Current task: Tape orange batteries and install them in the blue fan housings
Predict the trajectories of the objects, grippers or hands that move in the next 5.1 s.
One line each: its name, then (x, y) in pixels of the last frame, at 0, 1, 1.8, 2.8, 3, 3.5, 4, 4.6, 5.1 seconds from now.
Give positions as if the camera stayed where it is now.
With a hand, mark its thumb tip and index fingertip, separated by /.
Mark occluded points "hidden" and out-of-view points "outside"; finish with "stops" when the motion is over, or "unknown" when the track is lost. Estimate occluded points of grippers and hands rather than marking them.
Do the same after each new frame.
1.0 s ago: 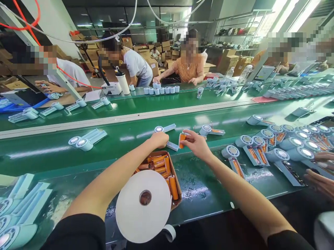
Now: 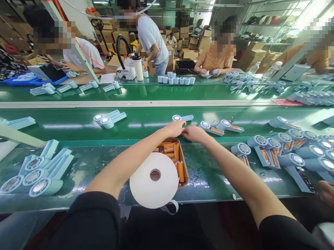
white tape roll: (154, 179) (141, 166) (131, 168) (145, 165) (146, 165) (154, 161) (161, 165) (158, 161) (158, 161)
orange battery: (196, 130) (218, 128) stops
orange battery: hidden hidden (168, 159) (183, 162) (192, 165) (198, 172) (248, 165) (239, 172) (192, 126)
blue fan housing: (183, 130) (212, 127) stops
blue fan housing: (183, 118) (183, 118) (183, 118) (183, 118) (183, 118) (183, 118) (183, 118) (196, 113) (184, 132)
left hand: (181, 130)/(184, 126) (136, 191)/(139, 170) (131, 191)/(131, 173) (152, 189)/(159, 177) (160, 185)/(163, 170) (170, 182)/(165, 162) (180, 160)/(178, 149) (184, 123)/(191, 118) (177, 134)/(178, 135)
right hand: (183, 134)/(181, 133) (173, 201)/(170, 198) (171, 159)/(172, 151) (177, 166)/(181, 153) (189, 164)/(193, 159) (186, 174)/(194, 171) (252, 162)/(250, 159) (239, 171)/(242, 169) (190, 127)/(193, 122)

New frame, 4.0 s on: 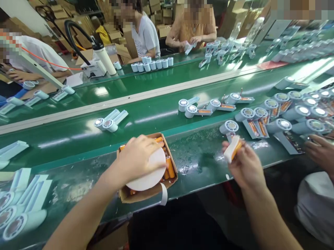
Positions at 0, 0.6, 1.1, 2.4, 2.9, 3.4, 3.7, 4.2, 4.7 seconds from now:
white tape roll: (147, 167) (143, 164) (143, 164) (143, 164) (142, 161) (69, 188) (92, 183) (100, 182) (98, 180)
orange battery: (234, 149) (227, 158) (174, 117) hidden (176, 116) (194, 114) stops
orange battery: hidden hidden hidden hidden hidden hidden hidden (142, 158) (138, 174)
blue fan housing: (188, 103) (177, 101) (170, 124) (170, 121) (172, 114) (187, 113) stops
left hand: (166, 157)/(163, 145) (168, 114)/(174, 106) (163, 127)/(165, 128) (170, 115)/(171, 112) (141, 188)/(143, 164) (106, 191)/(80, 180) (119, 197)/(94, 183) (119, 197)/(102, 187) (106, 203)/(107, 186)
right hand: (239, 144)/(237, 139) (227, 155)/(231, 151) (172, 118)/(175, 112) (171, 127)/(172, 123) (171, 120)/(173, 115) (148, 239)/(159, 221) (146, 160)/(143, 161) (142, 167)/(140, 159) (133, 186)/(130, 175)

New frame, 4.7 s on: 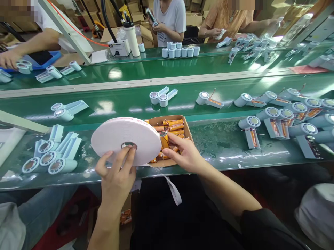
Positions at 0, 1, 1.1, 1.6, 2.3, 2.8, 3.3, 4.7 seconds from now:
white tape roll: (127, 142) (161, 147) (160, 146) (160, 146) (160, 146) (160, 146) (160, 146) (124, 142)
orange battery: (165, 141) (221, 122) (221, 120) (225, 110) (203, 97) (200, 100) (198, 102) (219, 101)
blue fan housing: (168, 97) (168, 97) (168, 97) (186, 105) (190, 106) (192, 106) (191, 104) (228, 96)
left hand: (130, 162)/(136, 146) (171, 132)/(170, 122) (177, 113)/(175, 108) (177, 109)/(180, 109) (183, 109)/(184, 109) (187, 105)/(188, 106) (191, 100)/(191, 102) (140, 160)/(124, 145)
right hand: (162, 148)/(157, 142) (212, 128)/(220, 118) (214, 127)/(223, 119) (218, 123)/(230, 124) (196, 103)/(197, 94) (196, 104)/(194, 99) (195, 108)/(193, 105) (167, 209)/(173, 206)

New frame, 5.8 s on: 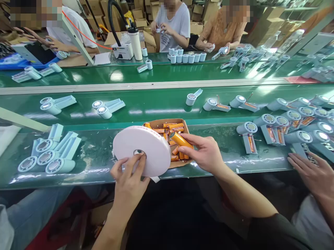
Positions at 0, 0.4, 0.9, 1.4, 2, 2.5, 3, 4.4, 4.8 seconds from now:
white tape roll: (141, 151) (145, 146) (168, 157) (174, 139) (174, 139) (174, 139) (174, 139) hidden (123, 151)
orange battery: (181, 141) (189, 143) (288, 110) (242, 144) (228, 102) (198, 109) hidden (208, 116) (208, 116)
blue fan housing: (194, 97) (194, 97) (194, 97) (205, 90) (189, 113) (190, 112) (190, 112) (200, 115) (200, 115)
left hand: (141, 167)/(146, 154) (141, 165)/(152, 150) (171, 178)/(170, 155) (210, 102)/(206, 92) (178, 117)/(181, 117) (187, 110)/(187, 111) (189, 109)/(190, 110) unknown
right hand: (175, 148)/(173, 136) (179, 154)/(174, 139) (263, 113)/(263, 108) (237, 147)/(238, 143) (213, 111)/(216, 103) (191, 114)/(191, 110) (187, 118)/(189, 115) (167, 215)/(172, 211) (174, 132)/(169, 126)

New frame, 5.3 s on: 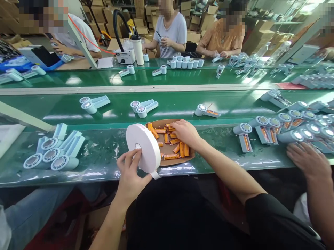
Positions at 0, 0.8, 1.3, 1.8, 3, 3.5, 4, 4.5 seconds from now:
white tape roll: (142, 149) (145, 150) (145, 148) (146, 146) (161, 148) stops
orange battery: (171, 128) (173, 137) (176, 139) (186, 137) (197, 107) (180, 112) hidden hidden
blue fan housing: (147, 109) (147, 109) (147, 109) (147, 109) (172, 113) (173, 113) (175, 113) (183, 110)
left hand: (148, 167)/(144, 150) (144, 169)/(146, 152) (143, 167)/(150, 149) (151, 162)/(153, 147) (168, 115)/(168, 116) (171, 110)/(171, 111) (173, 109)/(174, 110) (174, 144)/(180, 129)
right hand: (174, 130)/(169, 127) (169, 149)/(168, 133) (173, 140)/(168, 138) (182, 142)/(185, 132) (194, 111)/(198, 102) (179, 114)/(176, 113) (176, 118)/(174, 115) (186, 113)/(182, 111)

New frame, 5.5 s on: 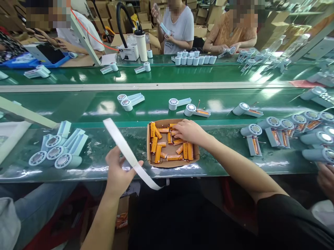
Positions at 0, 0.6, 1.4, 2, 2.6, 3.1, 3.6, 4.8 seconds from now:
white tape roll: (123, 147) (142, 144) (165, 149) (165, 147) (165, 147) (165, 147) (165, 147) (139, 150)
orange battery: (175, 133) (180, 138) (241, 116) (223, 132) (190, 109) (184, 114) hidden (204, 111)
blue fan housing: (179, 103) (179, 103) (179, 103) (190, 102) (183, 113) (180, 112) (185, 112) (197, 109)
left hand: (137, 160)/(124, 144) (139, 160)/(147, 145) (164, 178)/(168, 154) (186, 109)/(187, 106) (177, 114)/(178, 114) (181, 108)/(182, 109) (187, 108)/(184, 109) (148, 160)/(137, 141)
right hand: (175, 135)/(174, 132) (176, 145)/(168, 137) (247, 115)/(249, 108) (224, 131)/(230, 127) (187, 111)/(187, 105) (183, 118)/(182, 113) (185, 117)/(184, 117) (158, 164)/(164, 163)

